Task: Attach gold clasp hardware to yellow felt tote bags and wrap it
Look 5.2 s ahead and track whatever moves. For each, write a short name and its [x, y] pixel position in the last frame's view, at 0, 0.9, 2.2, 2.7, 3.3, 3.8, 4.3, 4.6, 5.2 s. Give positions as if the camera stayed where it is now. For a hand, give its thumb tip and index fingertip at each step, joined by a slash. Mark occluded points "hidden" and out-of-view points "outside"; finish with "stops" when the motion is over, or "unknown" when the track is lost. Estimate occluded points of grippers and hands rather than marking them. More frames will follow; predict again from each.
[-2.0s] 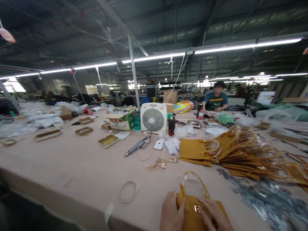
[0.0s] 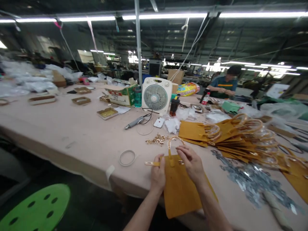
yellow felt tote bag panel with handle: [184, 186] [186, 183] [189, 179] [189, 179] [184, 178] [185, 176] [184, 182] [191, 178] [193, 182]
gold clasp fitting: [178, 149] [169, 166] hidden hidden hidden hidden hidden hidden hidden
gold clasp fitting: hidden hidden hidden hidden hidden hidden hidden [149, 142] [162, 129]
left hand: [162, 158]/[163, 155] [161, 159]/[165, 158] [162, 160]/[165, 159] [167, 165]/[173, 166] [167, 167]/[173, 167] stops
right hand: [179, 151]/[176, 148] [171, 169]/[170, 165] [166, 168]/[163, 164] [185, 136]/[182, 136] [162, 143]/[158, 139] [161, 144]/[156, 141] [156, 142]/[151, 139] [150, 143]/[149, 144] [163, 129]/[160, 131]

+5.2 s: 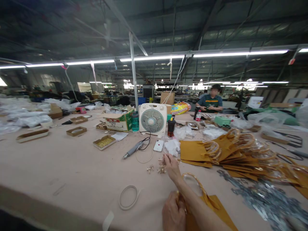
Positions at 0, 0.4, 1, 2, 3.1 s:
yellow felt tote bag panel with handle: [209, 219] outside outside outside outside
gold clasp fitting: [164, 155] [216, 163] [227, 201] [218, 209] [219, 204]
left hand: [178, 202]/[183, 200] [182, 193]/[183, 193] [174, 190]/[169, 176] [228, 202]/[229, 195] [224, 220]/[207, 198]
right hand: [165, 155]/[162, 157] [218, 165]/[212, 162] [230, 205]/[224, 199] [223, 214]/[218, 210] [221, 204]/[218, 203]

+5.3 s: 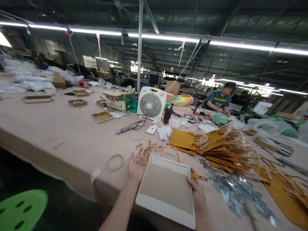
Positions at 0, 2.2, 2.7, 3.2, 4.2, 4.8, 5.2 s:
yellow felt tote bag panel with handle: [167, 189] hidden [176, 199] [179, 195] stops

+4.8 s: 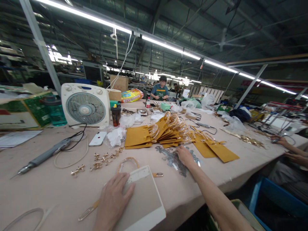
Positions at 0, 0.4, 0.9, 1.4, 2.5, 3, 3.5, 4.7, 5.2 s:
yellow felt tote bag panel with handle: [140, 200] [140, 200] [135, 206] [135, 208] [141, 198] [142, 199] [135, 205] [131, 205] [132, 205]
small silver backing plate: hidden [173, 149] [140, 170] [126, 182] [129, 181] [129, 181] [129, 181] hidden hidden
small silver backing plate: hidden hidden hidden hidden hidden hidden [175, 164] [149, 173] [146, 174]
left hand: [130, 184]/[129, 175] [130, 185]/[129, 175] [131, 188]/[129, 178] [131, 188]/[128, 178] [130, 183]/[127, 174] [131, 183]/[128, 174] [131, 186]/[128, 175] [150, 178]/[150, 177] [153, 177]/[148, 173]
right hand: [178, 152]/[176, 153] [174, 149]/[172, 150] [138, 168]/[139, 169] [127, 181]/[126, 183] [164, 147]/[162, 147] [175, 166]/[177, 165] [172, 165]/[176, 167] [149, 169]/[149, 169] [148, 175]/[148, 175]

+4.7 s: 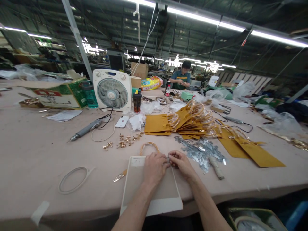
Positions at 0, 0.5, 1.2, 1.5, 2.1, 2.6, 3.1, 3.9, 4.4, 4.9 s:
yellow felt tote bag panel with handle: [151, 184] [151, 184] [150, 182] [152, 179] [152, 183] [151, 187] [167, 196] [167, 193] [169, 191] [170, 190]
small silver backing plate: hidden hidden hidden hidden hidden [151, 164] [166, 170] hidden hidden hidden
small silver backing plate: [168, 160] [166, 160] [164, 162] [167, 161] [165, 161] [165, 164] [170, 165] [179, 167] [178, 166] [180, 165]
small silver backing plate: hidden hidden hidden hidden hidden [194, 153] [167, 155] [154, 166] [149, 170] [150, 171]
left hand: [169, 164]/[169, 164] [172, 164]/[167, 159] [169, 164]/[167, 158] [169, 164]/[167, 158] [169, 166]/[167, 158] [142, 168]/[142, 155] [154, 178]/[153, 167] [153, 174]/[152, 170] [157, 176]/[152, 165] [154, 175]/[152, 165]
right hand: [169, 156]/[169, 156] [168, 161]/[167, 161] [168, 160]/[167, 158] [196, 149]/[192, 149] [190, 155]/[189, 156] [194, 155]/[192, 152] [168, 157]/[167, 155] [156, 162]/[156, 163] [150, 168]/[150, 170] [152, 168]/[149, 165]

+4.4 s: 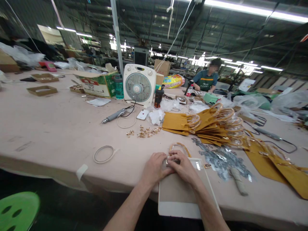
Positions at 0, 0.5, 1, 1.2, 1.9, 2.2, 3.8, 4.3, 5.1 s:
small silver backing plate: [198, 166] [199, 165] [203, 167] [204, 167] hidden hidden [197, 165] [197, 164] [199, 167]
small silver backing plate: [167, 162] [167, 164] [171, 164] [171, 161] [169, 160] [168, 159] [168, 160] [168, 159] [177, 162]
hand tool with wrapped beige handle: [238, 181] [238, 181] [246, 178] [249, 177] [210, 169] [211, 171] [204, 159] [205, 159] [210, 164]
left hand: [174, 170]/[170, 159] [171, 168]/[169, 158] [173, 167]/[175, 156] [192, 177]/[198, 168] [202, 180]/[201, 172] [203, 180]/[200, 172] [203, 178]/[196, 160] [203, 179]/[196, 160] [183, 172]/[184, 162]
right hand: [168, 161]/[168, 162] [169, 161]/[167, 158] [234, 161]/[233, 157] [238, 169]/[246, 169] [227, 159]/[221, 160] [229, 165]/[220, 169] [206, 145]/[202, 153] [211, 148]/[207, 156] [221, 152]/[215, 160]

